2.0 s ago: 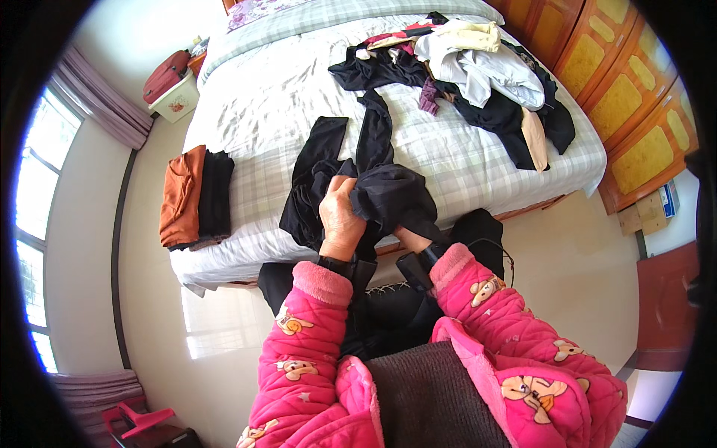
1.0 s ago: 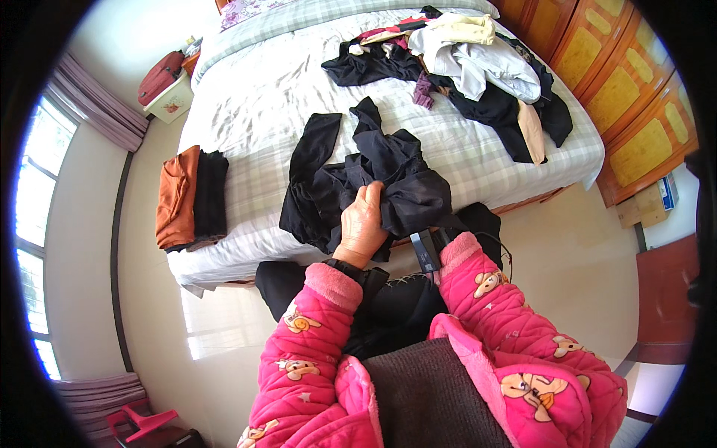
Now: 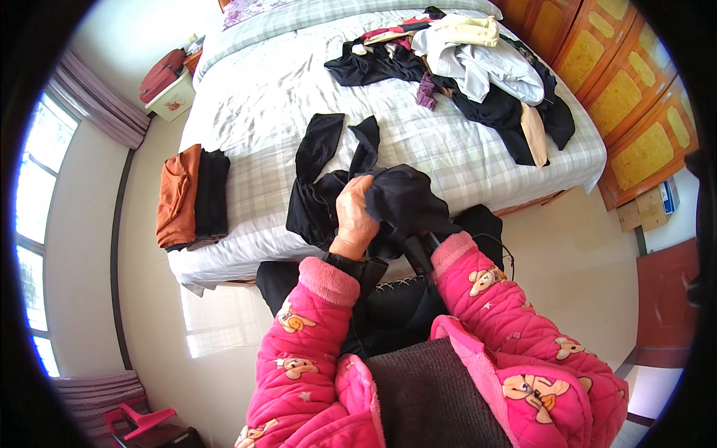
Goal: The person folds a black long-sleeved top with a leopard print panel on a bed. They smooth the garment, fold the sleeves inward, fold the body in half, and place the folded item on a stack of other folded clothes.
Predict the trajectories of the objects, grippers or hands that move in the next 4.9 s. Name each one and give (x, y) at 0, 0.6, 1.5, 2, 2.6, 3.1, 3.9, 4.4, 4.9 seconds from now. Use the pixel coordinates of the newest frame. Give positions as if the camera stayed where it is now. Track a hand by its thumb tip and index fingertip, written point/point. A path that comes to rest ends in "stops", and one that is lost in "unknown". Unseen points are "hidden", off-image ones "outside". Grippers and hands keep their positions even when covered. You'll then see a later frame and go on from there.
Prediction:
black long-sleeved top with leopard print panel: (375, 196) (374, 195) (379, 199) (378, 200) (372, 202) (372, 202) (352, 182) (347, 179) (358, 179)
left hand: (386, 192)/(381, 187) (384, 195)/(378, 188) (393, 204)/(389, 190) (385, 201)/(381, 188) (391, 213)/(391, 200) (342, 178)/(344, 177) (257, 193)/(260, 197) (317, 197)/(307, 205) (313, 228)/(308, 224)
right hand: (385, 209)/(379, 192) (378, 213)/(376, 194) (389, 222)/(384, 206) (379, 212)/(378, 197) (379, 217)/(377, 201) (386, 206)/(374, 187) (476, 109)/(471, 109) (395, 153)/(405, 164) (455, 140)/(457, 139)

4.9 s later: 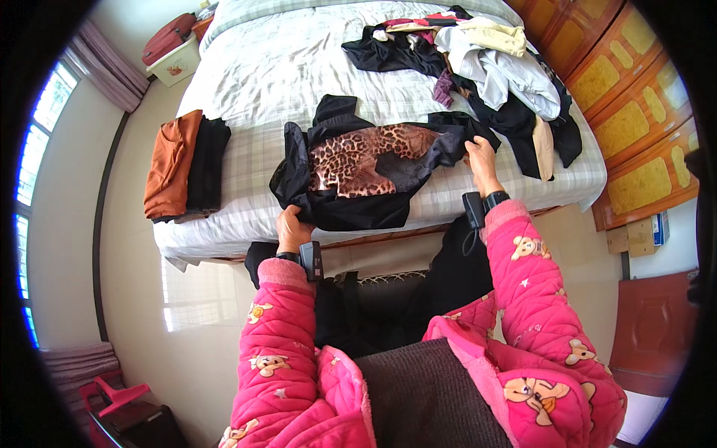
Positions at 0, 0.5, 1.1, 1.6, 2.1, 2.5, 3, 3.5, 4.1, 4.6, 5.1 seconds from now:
black long-sleeved top with leopard print panel: (364, 166) (371, 164) (372, 160) (375, 134) (391, 147) (395, 151) (390, 153) (388, 157) (395, 156) (389, 161) (389, 156)
left hand: (311, 211)/(306, 206) (329, 213)/(324, 206) (307, 220)/(307, 205) (235, 119)/(233, 108) (341, 200)/(343, 195) (386, 172)/(356, 165) (352, 165)/(353, 174) (357, 169)/(347, 163) (385, 169)/(374, 168) (406, 209)/(398, 205) (380, 198)/(377, 193)
right hand: (467, 141)/(468, 140) (403, 179)/(411, 185) (468, 139)/(465, 140) (469, 101)/(467, 93) (397, 187)/(404, 186) (375, 225)/(378, 221) (412, 162)/(418, 160) (404, 139)/(405, 135) (395, 177)/(391, 185) (385, 200)/(381, 199) (365, 175)/(360, 167)

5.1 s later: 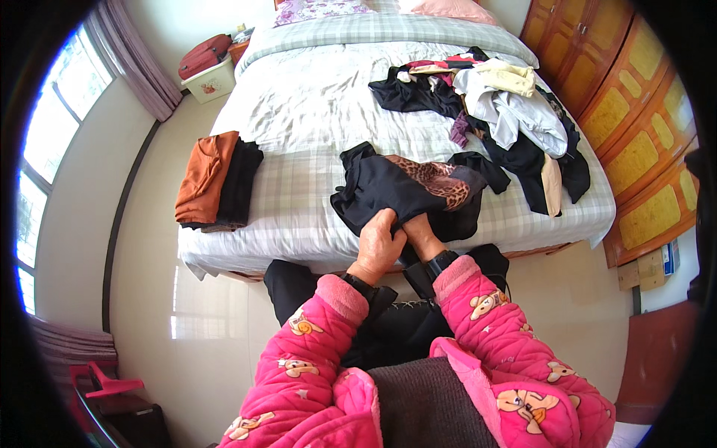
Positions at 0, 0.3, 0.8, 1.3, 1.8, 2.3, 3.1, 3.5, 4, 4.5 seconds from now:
black long-sleeved top with leopard print panel: (406, 190) (408, 193) (417, 201) (416, 203) (417, 204) (418, 203) (419, 208) stops
left hand: (396, 228)/(393, 222) (404, 236)/(403, 229) (365, 190)/(352, 194) (396, 211)/(389, 198) (396, 225)/(397, 213) (400, 228)/(399, 216) (393, 226)/(391, 216) (400, 228)/(396, 220) (407, 236)/(407, 222) (398, 235)/(400, 224)
right hand: (384, 207)/(379, 200) (401, 238)/(398, 233) (378, 209)/(372, 195) (393, 220)/(389, 203) (395, 218)/(395, 199) (394, 222)/(396, 199) (383, 222)/(387, 198) (392, 226)/(392, 204) (399, 229)/(398, 207) (397, 229)/(396, 210)

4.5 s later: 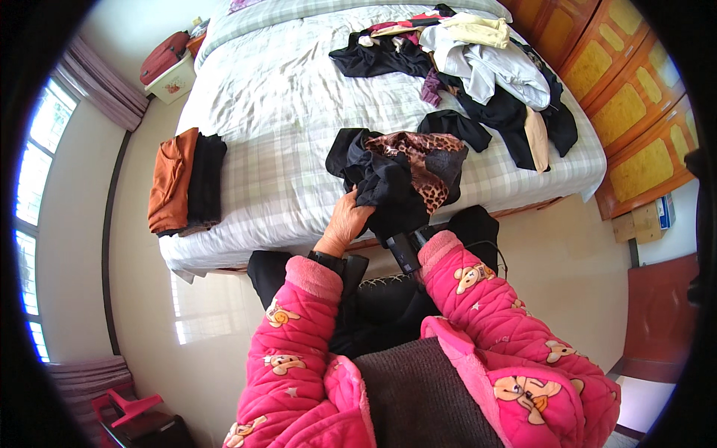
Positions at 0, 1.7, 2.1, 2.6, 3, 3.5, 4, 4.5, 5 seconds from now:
black long-sleeved top with leopard print panel: (398, 177) (341, 154) (350, 152) (338, 161) (333, 167) stops
left hand: (374, 209)/(375, 197) (344, 210)/(352, 212) (355, 235)/(356, 231) (358, 237)/(358, 220) (340, 216)/(358, 215) (346, 219)/(354, 213) (332, 216)/(349, 209) (352, 224)/(352, 217) (349, 228)/(346, 210)
right hand: (374, 201)/(370, 181) (383, 210)/(385, 204) (387, 217)/(393, 220) (382, 204)/(382, 203) (372, 223)/(376, 220) (390, 199)/(387, 201) (388, 204)/(391, 195) (387, 205)/(388, 209) (370, 232)/(366, 204)

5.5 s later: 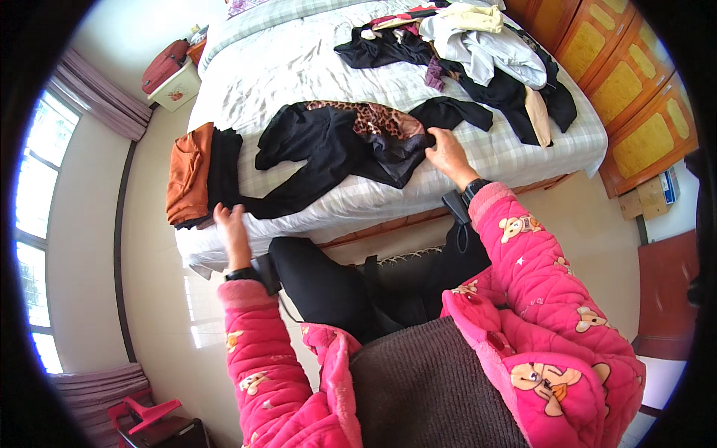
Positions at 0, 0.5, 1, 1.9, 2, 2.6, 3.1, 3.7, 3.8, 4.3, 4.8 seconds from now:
black long-sleeved top with leopard print panel: (345, 143) (346, 139) (327, 151) (344, 134) (345, 137) (358, 157) (361, 155) (359, 172) (362, 178) (366, 177) (335, 33)
left hand: (237, 206)/(222, 201) (305, 170)/(304, 169) (265, 205)/(261, 197) (261, 140)/(263, 140) (258, 134)/(261, 135) (320, 166)/(320, 156) (338, 169)/(339, 167) (362, 266)/(358, 260) (370, 279)/(365, 272) (368, 272)/(365, 267) outside
right hand: (430, 148)/(431, 130) (419, 125)/(420, 129) (411, 135)/(412, 131) (465, 65)/(465, 71) (469, 58)/(469, 63) (422, 140)/(421, 138) (407, 156)/(399, 154) (422, 191)/(423, 190) (433, 199)/(437, 198) (467, 213)/(469, 204) outside

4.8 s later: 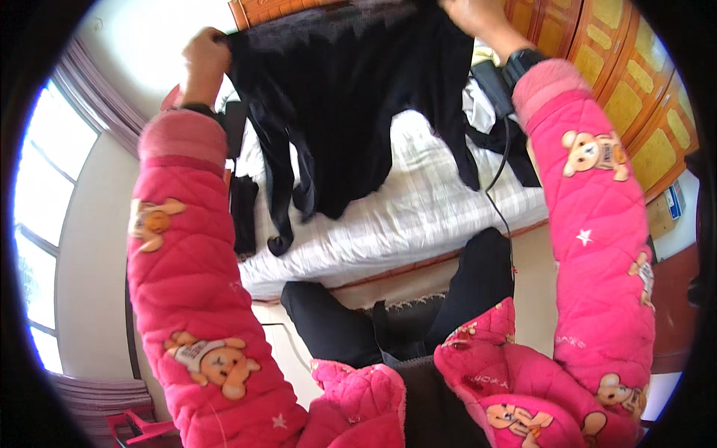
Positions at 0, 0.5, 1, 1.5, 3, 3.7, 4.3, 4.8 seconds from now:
black long-sleeved top with leopard print panel: (342, 95) (346, 62) (351, 145) (348, 107) (353, 180) (354, 175) (357, 184) (350, 186)
left hand: (225, 49)/(226, 46) (183, 19)/(189, 16) (216, 45)/(221, 48) (241, 175)/(248, 165) (276, 240)/(268, 232) (314, 248)/(298, 236) (299, 256)/(288, 244) (301, 256)/(290, 243)
right hand: (445, 7)/(442, 0) outside outside (445, 107)/(439, 102) (428, 234)/(427, 231) (446, 160)/(449, 169) (446, 153)/(453, 151) (433, 151)/(428, 145)

